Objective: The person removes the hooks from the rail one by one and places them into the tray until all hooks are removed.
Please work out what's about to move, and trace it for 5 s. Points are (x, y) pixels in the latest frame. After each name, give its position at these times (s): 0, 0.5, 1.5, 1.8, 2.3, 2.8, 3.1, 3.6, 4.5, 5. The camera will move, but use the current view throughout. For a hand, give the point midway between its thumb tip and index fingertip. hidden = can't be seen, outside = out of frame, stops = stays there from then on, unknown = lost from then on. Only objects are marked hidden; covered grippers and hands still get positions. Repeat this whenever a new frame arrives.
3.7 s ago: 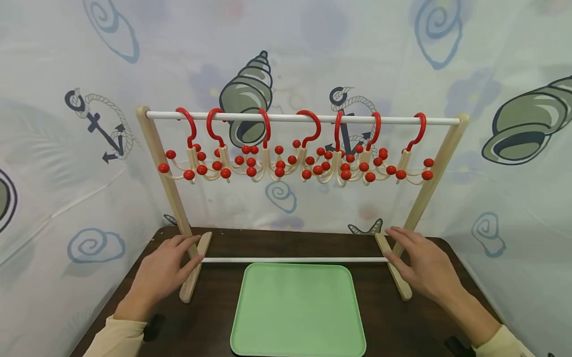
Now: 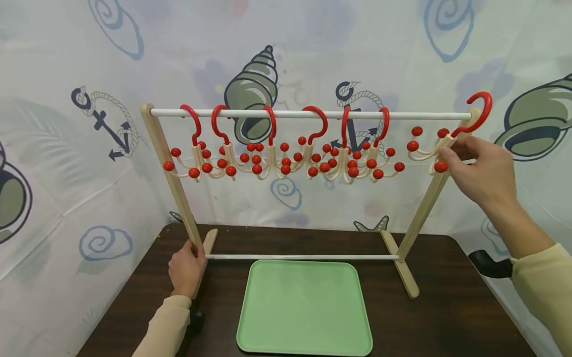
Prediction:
cream multi-prong hanger with red hook: (445, 143) (453, 197) (352, 278) (343, 281) (341, 276) stops
right hand: (436, 149) (441, 201) (342, 283) (334, 282) (332, 278) (336, 278) (348, 278) (380, 231) (370, 151) (368, 157)

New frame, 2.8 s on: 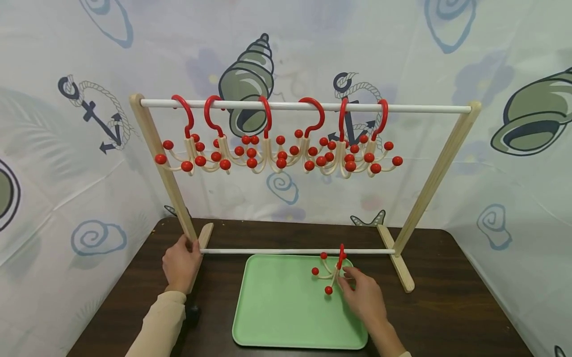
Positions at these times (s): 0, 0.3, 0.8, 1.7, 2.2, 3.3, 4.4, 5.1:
cream multi-prong hanger with red hook: (371, 148) (371, 148) (371, 148) (371, 148) (370, 147) (390, 136) (412, 227) (364, 301)
right hand: (332, 273) (344, 273) (377, 227) (368, 145) (366, 151) (382, 137) (403, 232) (356, 301)

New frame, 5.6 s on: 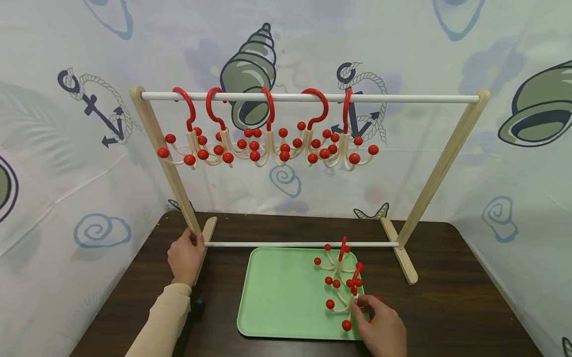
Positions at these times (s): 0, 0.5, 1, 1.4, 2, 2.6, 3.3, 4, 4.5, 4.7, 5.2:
cream multi-prong hanger with red hook: (344, 142) (344, 142) (344, 142) (344, 142) (344, 142) (344, 142) (346, 140) (357, 134) (364, 132) (363, 134) (366, 162)
right hand: (345, 301) (336, 302) (338, 304) (355, 305) (377, 219) (344, 134) (335, 138) (347, 131) (353, 130) (352, 133) (355, 163)

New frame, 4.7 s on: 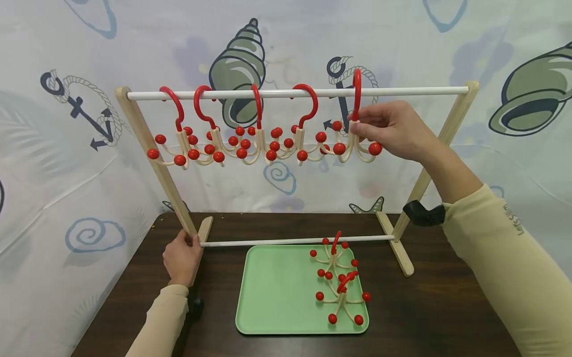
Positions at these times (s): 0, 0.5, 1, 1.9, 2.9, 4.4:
cream multi-prong hanger with red hook: (354, 129) (358, 157) (338, 246) (315, 299) (316, 302) (317, 305)
right hand: (343, 128) (347, 158) (326, 243) (303, 298) (312, 297) (322, 169)

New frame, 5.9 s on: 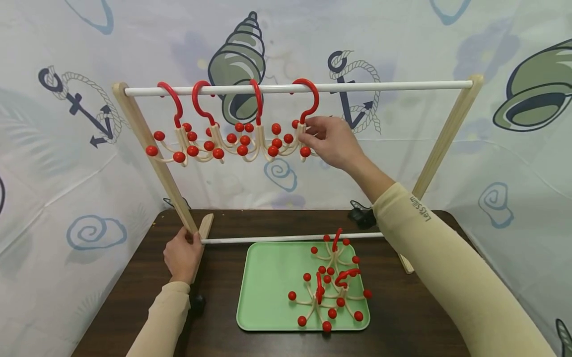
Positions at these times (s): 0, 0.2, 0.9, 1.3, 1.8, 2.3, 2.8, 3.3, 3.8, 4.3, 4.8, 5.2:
cream multi-prong hanger with red hook: (301, 132) (302, 131) (315, 119) (332, 136) (314, 202) (298, 239) (298, 248) (304, 248) stops
right hand: (293, 132) (295, 131) (308, 118) (324, 138) (308, 205) (293, 236) (296, 246) (299, 245) (305, 244) (302, 248) (299, 247) (300, 227)

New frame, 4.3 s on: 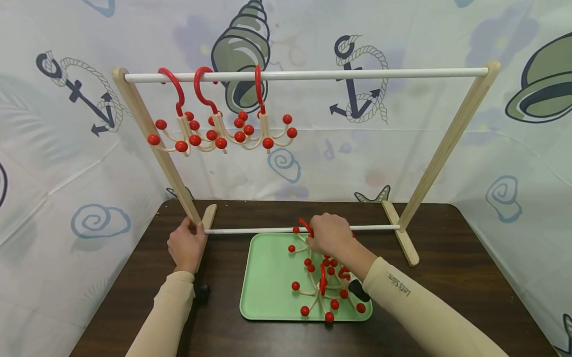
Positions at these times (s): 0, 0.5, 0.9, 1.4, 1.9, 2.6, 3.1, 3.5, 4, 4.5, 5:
cream multi-prong hanger with red hook: (264, 122) (264, 122) (264, 122) (264, 122) (264, 122) (261, 122) (265, 121) (277, 104) (316, 116) (275, 251) (267, 288)
right hand: (305, 240) (303, 239) (304, 219) (298, 175) (269, 119) (251, 120) (255, 118) (268, 100) (307, 114) (265, 250) (254, 287)

